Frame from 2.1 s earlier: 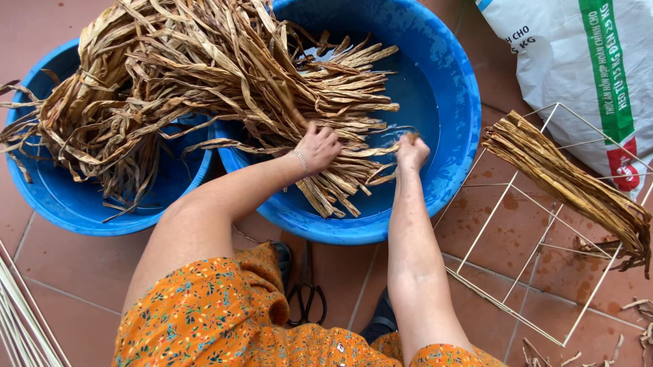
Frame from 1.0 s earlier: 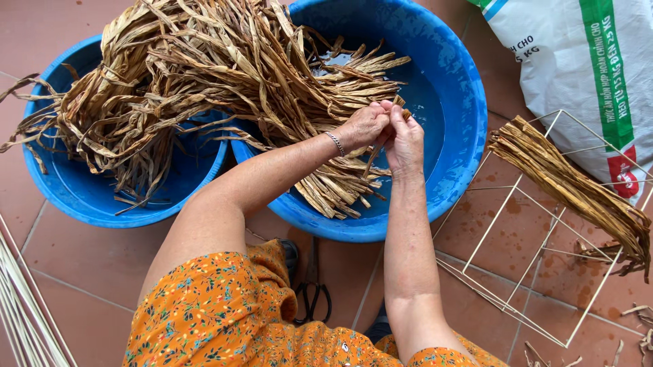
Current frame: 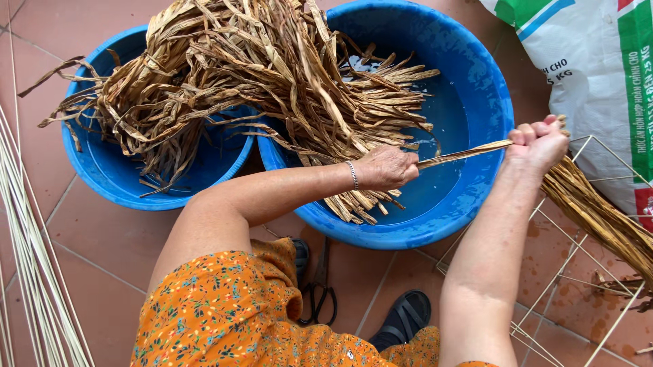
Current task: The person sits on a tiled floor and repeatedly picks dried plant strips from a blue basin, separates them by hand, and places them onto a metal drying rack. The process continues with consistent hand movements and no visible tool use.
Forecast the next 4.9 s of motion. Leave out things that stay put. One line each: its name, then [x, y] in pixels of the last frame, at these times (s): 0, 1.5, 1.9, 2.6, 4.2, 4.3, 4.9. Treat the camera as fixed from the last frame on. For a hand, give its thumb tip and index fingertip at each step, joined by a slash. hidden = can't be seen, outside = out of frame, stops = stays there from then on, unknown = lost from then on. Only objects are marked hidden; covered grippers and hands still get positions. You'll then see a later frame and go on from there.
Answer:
bunch of dried plant strips: [464, 154] [493, 177] [465, 183] [423, 192] [480, 172] [477, 171] [486, 191]
left hand: [417, 166]/[406, 171] [321, 174]/[316, 172] [326, 176]/[323, 177] [407, 152]/[405, 151] [370, 185]/[366, 188] [361, 184]/[358, 187] [315, 197]/[312, 193]

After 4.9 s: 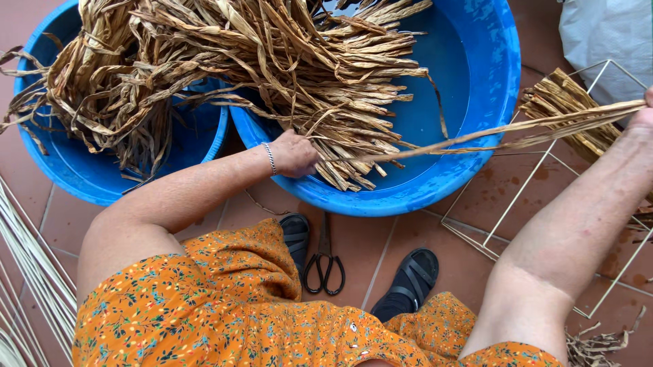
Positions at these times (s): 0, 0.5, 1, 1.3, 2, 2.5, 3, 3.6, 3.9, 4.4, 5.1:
bunch of dried plant strips: [510, 131] [493, 130] [412, 132] [405, 126] [432, 108] [493, 112] [465, 124] [442, 134] [421, 112] [408, 126] [478, 104]
left hand: [313, 164]/[310, 160] [365, 143]/[367, 141] [414, 84]/[411, 97] [404, 99]/[405, 115] [380, 132]/[379, 148] [336, 153]/[332, 160] [310, 157]/[314, 157] [380, 111]/[379, 111] [397, 89]/[398, 94] [422, 84]/[420, 106] [408, 136]/[398, 135]

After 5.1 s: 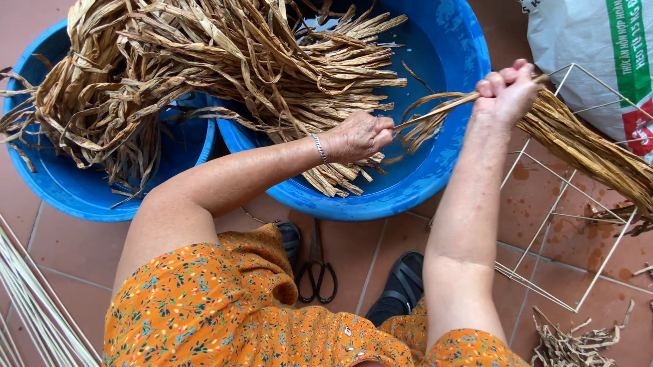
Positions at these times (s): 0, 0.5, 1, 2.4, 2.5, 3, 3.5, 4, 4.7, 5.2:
bunch of dried plant strips: [449, 107] [475, 109] [475, 119] [392, 127] [394, 119] [451, 109] [477, 119] [402, 138] [383, 125] [374, 126]
left hand: [385, 139]/[376, 138] [346, 158]/[339, 156] [310, 180]/[308, 178] [388, 91]/[395, 97] [387, 97]/[391, 109] [351, 139]/[345, 150] [304, 179]/[298, 175] [341, 127]/[345, 122] [341, 116]/[339, 118] [363, 107]/[366, 107]
right hand: [537, 60]/[523, 59] [613, 58]/[602, 53] unknown

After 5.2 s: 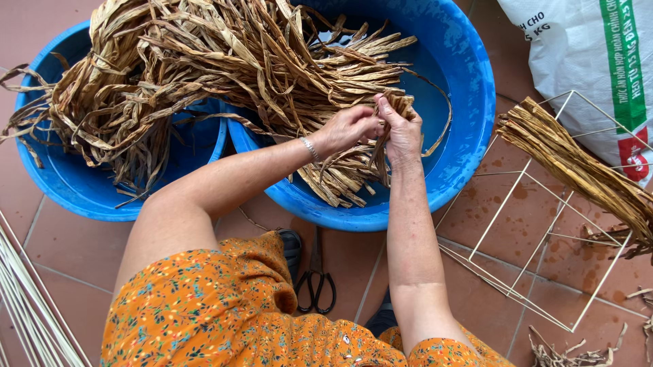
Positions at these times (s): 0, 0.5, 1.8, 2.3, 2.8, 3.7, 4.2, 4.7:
bunch of dried plant strips: [383, 141] [394, 120] [489, 117] [392, 149] [437, 85] [455, 83] [404, 55] [542, 49]
left hand: [373, 122]/[375, 122] [388, 115]/[386, 128] [319, 157]/[324, 143] [324, 185]/[339, 158] [425, 131]/[419, 63] [457, 13]/[463, 25] unknown
right hand: [385, 99]/[383, 97] [428, 87]/[414, 89] [581, 64]/[568, 71] [382, 130]/[381, 125] [454, 32]/[447, 38] [426, 98]/[438, 37] [438, 103]/[426, 104] [627, 97]/[638, 91]

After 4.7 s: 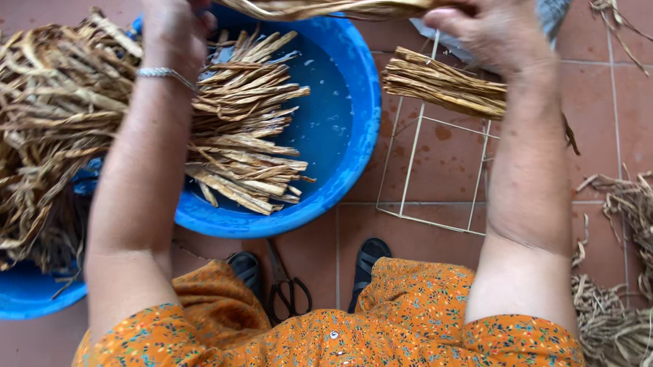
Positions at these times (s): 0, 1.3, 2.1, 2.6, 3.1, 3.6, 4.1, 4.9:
bunch of dried plant strips: [326, 8] [515, 80] [478, 77] stops
bunch of dried plant strips: hidden hidden hidden hidden [310, 74] [330, 25] [354, 52] [350, 81]
left hand: outside [411, 45]/[407, 40] [319, 80]/[318, 81] [283, 144]/[283, 136] [305, 81]/[314, 86] [327, 38]/[330, 55] [330, 80]/[328, 90] [289, 133]/[289, 137]
right hand: [431, 22]/[441, 13] [607, 102]/[607, 94] [564, 42]/[557, 36] [348, 86]/[346, 83] [314, 63]/[302, 62] outside outside outside

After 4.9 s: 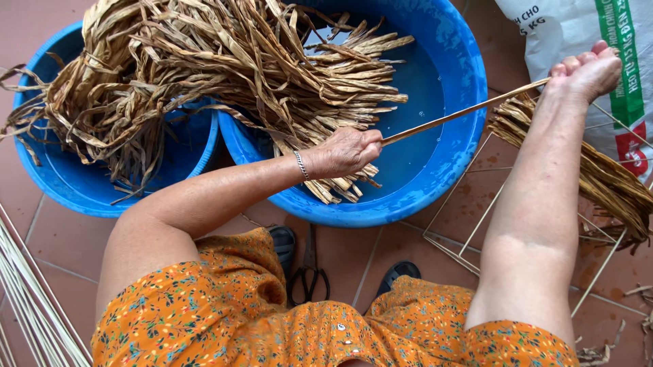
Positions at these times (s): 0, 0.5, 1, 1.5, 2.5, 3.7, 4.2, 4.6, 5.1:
bunch of dried plant strips: [454, 115] [469, 140] [461, 153] [440, 141] [463, 99] hidden [454, 127] [411, 105] [420, 99]
left hand: [376, 144]/[372, 147] [323, 169]/[319, 171] [311, 158]/[307, 160] [392, 115]/[390, 116] [423, 111]/[415, 124] [317, 147]/[326, 141] [363, 104]/[363, 104] [418, 68]/[421, 68] [420, 73]/[419, 68]

